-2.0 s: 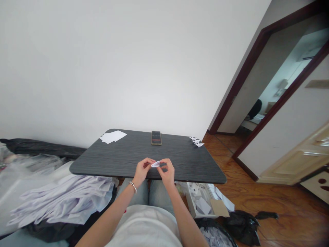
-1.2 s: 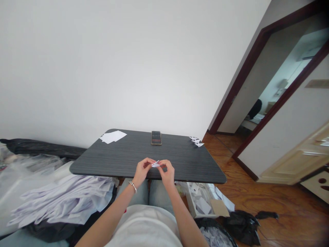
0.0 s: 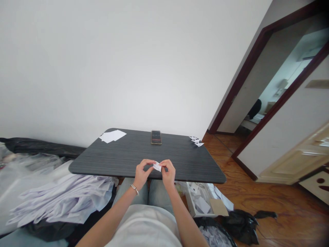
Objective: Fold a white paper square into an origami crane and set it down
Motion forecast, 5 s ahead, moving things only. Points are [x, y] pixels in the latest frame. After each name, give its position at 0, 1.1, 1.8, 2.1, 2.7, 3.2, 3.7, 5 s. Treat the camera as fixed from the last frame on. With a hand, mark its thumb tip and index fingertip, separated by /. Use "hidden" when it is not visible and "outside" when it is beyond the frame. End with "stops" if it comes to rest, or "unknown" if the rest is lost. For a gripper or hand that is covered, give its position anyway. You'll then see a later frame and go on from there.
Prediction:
left hand: [155, 167]/[155, 164] [154, 164]/[152, 160] [155, 163]/[155, 165] [157, 165]/[156, 167] [158, 165]/[156, 168] [158, 165]/[157, 167] [155, 161]/[153, 161] [156, 157]/[155, 157]

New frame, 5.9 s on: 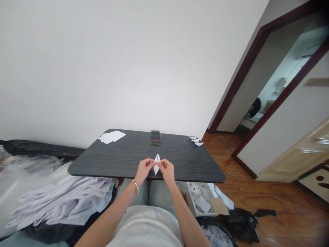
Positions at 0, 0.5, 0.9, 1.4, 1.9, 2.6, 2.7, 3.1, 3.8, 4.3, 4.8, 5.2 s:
left hand: [157, 162]/[157, 163] [159, 165]/[159, 166] [161, 167]/[158, 169] [158, 161]/[156, 165] [155, 161]/[154, 163] [155, 161]/[154, 161] [156, 162]/[155, 161] [154, 161]/[152, 159] [151, 159]/[154, 158] [154, 161]/[154, 160] [156, 164]/[155, 160] [154, 160]/[155, 159]
right hand: [158, 162]/[158, 165] [161, 160]/[160, 164] [163, 159]/[161, 163] [159, 162]/[159, 166] [157, 164]/[157, 170] [158, 162]/[158, 166] [160, 161]/[159, 164] [158, 162]/[157, 162] [160, 161]/[158, 164] [158, 162]/[158, 166] [162, 160]/[161, 168] [166, 161]/[161, 162]

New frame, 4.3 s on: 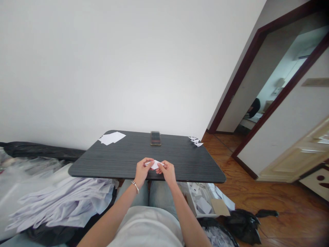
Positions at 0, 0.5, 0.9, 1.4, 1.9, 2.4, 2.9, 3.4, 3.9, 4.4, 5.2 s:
left hand: [154, 162]/[154, 161] [156, 165]/[155, 161] [154, 161]/[155, 160] [156, 162]/[157, 159] [160, 167]/[161, 166] [160, 167]/[162, 168] [161, 167]/[162, 165] [160, 168]/[161, 169] [161, 168]/[160, 171] [160, 165]/[158, 167] [160, 166]/[157, 167]
right hand: [158, 163]/[158, 167] [162, 161]/[161, 168] [166, 161]/[161, 163] [164, 167]/[165, 161] [165, 167]/[165, 166] [164, 168]/[163, 168] [165, 167]/[164, 166] [165, 168]/[165, 168] [164, 167]/[163, 168] [163, 167]/[163, 169] [161, 168]/[161, 169]

